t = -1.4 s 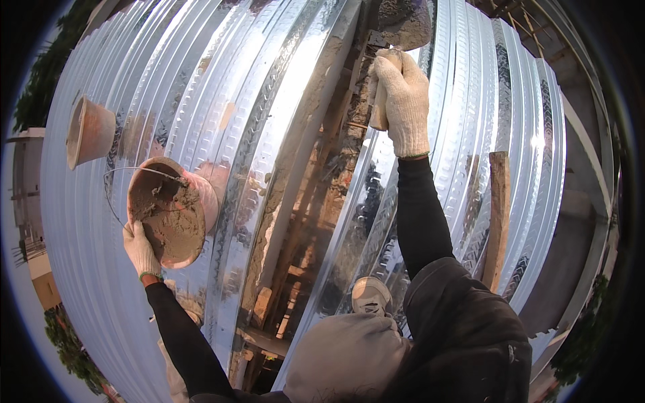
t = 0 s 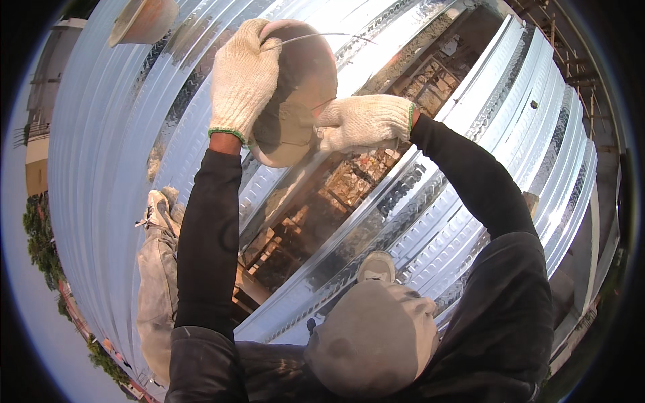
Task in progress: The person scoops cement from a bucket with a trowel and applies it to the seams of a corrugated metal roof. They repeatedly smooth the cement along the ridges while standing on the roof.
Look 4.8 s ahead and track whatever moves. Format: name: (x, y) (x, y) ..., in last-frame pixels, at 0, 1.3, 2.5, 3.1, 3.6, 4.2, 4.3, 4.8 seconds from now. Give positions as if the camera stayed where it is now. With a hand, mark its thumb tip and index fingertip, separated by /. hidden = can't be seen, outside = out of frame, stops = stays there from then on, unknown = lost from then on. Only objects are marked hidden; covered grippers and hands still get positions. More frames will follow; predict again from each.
pink bucket of cement with wire handle: (292, 93) (214, 109) (206, 112) (204, 109) (204, 112) (209, 112) stops
steel trowel with wooden handle: (302, 126) (475, 44) (440, 45) (446, 61) (454, 53) (425, 32) (429, 32) (453, 28)
left hand: (274, 40)/(269, 27) (174, 104)/(176, 104) stops
right hand: (327, 142)/(338, 141) (447, 51)/(446, 52) (422, 62)/(423, 66) (446, 71)/(437, 73) (429, 60)/(429, 63) (439, 59)/(443, 60) (450, 59)/(452, 59) (460, 28)/(452, 33)

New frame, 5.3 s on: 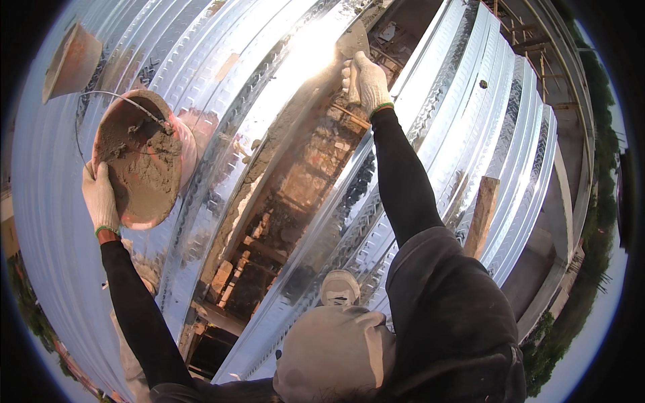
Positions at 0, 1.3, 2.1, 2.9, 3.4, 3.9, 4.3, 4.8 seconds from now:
pink bucket of cement with wire handle: (141, 159) (140, 159) (138, 156) (137, 157) (144, 153) (149, 150) (164, 148) (160, 158)
steel trowel with wooden handle: (354, 46) (355, 60) (363, 48) (390, 64) (349, 53) (309, 106) (292, 165) (256, 134)
right hand: (358, 54)/(346, 64) (337, 76)/(340, 81) (342, 70)/(346, 73) (354, 78)/(351, 79) (357, 60)/(344, 71) (311, 123)/(301, 136) (293, 197)/(300, 212) (300, 144)/(305, 133)

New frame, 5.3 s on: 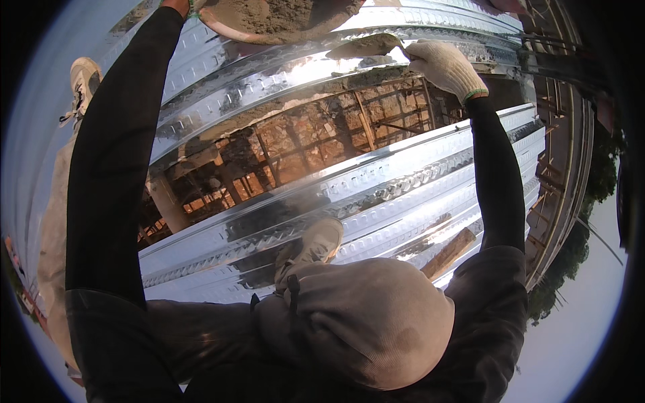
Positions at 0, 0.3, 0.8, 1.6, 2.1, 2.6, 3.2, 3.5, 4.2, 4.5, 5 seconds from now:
pink bucket of cement with wire handle: (277, 14) (276, 16) outside outside outside outside (357, 33) (345, 27) outside outside (273, 11)
steel trowel with wooden handle: (375, 45) (407, 74) (388, 97) (395, 86) (449, 106) (308, 117) (382, 32) (351, 49) (437, 174) (377, 127) (368, 91)
right hand: (417, 64)/(420, 64) (413, 106)/(405, 113) (382, 114)/(367, 124) (411, 104)/(410, 109) (447, 117)/(436, 125) (322, 146)/(318, 151) (391, 75)/(398, 56) (368, 83)/(374, 65) (379, 166)/(391, 168) (334, 160)/(340, 160) (394, 113)/(398, 106)

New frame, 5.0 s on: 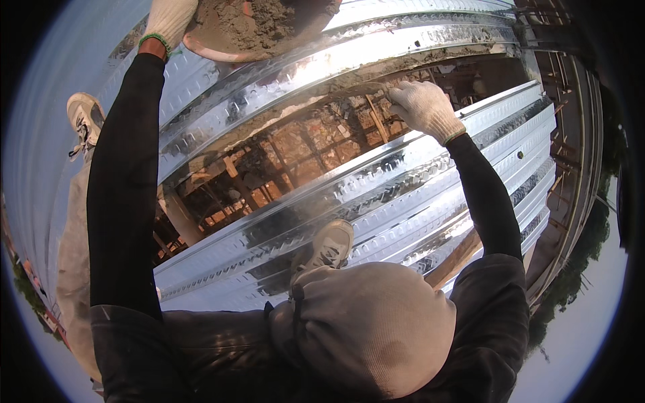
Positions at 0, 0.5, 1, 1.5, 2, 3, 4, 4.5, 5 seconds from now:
pink bucket of cement with wire handle: (257, 22) (245, 3) outside outside (245, 3) outside (273, 12) (329, 46) (276, 37)
steel trowel with wooden handle: (367, 89) (391, 73) (383, 86) (371, 101) (417, 77) (348, 106) (369, 119) (342, 44) (333, 96)
right hand: (396, 108)/(399, 100) (419, 85)/(423, 79) (412, 102)/(416, 101) (403, 123)/(405, 117) (444, 100)/(448, 98) (347, 130)/(343, 141) (368, 174)/(377, 175) (367, 86)/(369, 76) (380, 135)/(392, 139)

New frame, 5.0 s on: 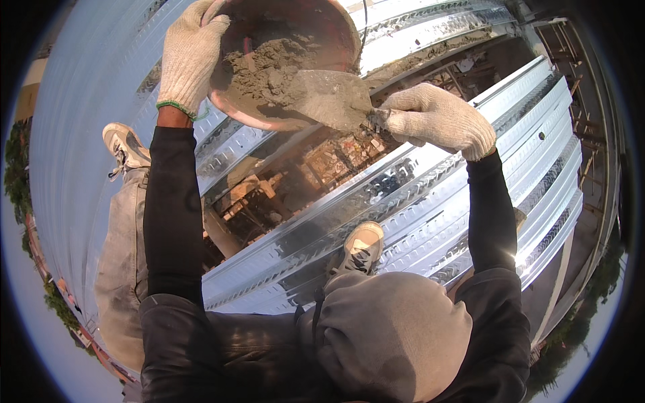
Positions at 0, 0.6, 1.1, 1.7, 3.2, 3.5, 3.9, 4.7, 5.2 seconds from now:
pink bucket of cement with wire handle: (282, 58) (193, 75) (193, 84) (195, 88) (187, 79) (187, 79) (191, 82) (193, 82) (196, 95)
steel trowel with wooden handle: (338, 102) (335, 233) (342, 128) (337, 77) (343, 141) (343, 127) (363, 111) (343, 63) (342, 95)
left hand: (222, 17)/(218, 4) (141, 72)/(140, 71) (142, 82)/(141, 82) stops
right hand: (383, 128)/(401, 134) (389, 213)/(387, 213) (388, 145)/(394, 135) (376, 85)/(380, 76) (375, 140)/(385, 143) (371, 124)/(384, 133) (393, 110)/(409, 120) (378, 63)/(381, 56) (375, 102)/(375, 92)

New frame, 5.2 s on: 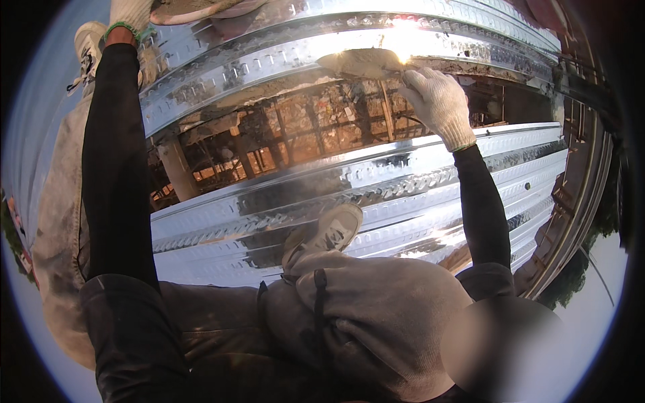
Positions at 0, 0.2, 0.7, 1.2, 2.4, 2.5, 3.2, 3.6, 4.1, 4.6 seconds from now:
pink bucket of cement with wire handle: (202, 7) (196, 6) outside outside outside outside hidden hidden hidden hidden
steel trowel with wooden handle: (371, 64) (357, 90) (405, 91) (346, 84) (415, 21) (399, 7) (328, 13) (320, 151) (329, 141) (345, 79)
right hand: (403, 87)/(406, 77) (385, 112)/(393, 109) (420, 116)/(427, 119) (349, 91)/(332, 90) (392, 85)/(390, 77) (393, 76)/(397, 68) (386, 38)/(387, 22) (379, 183)/(375, 150) (384, 144)/(382, 148) (378, 99)/(380, 85)

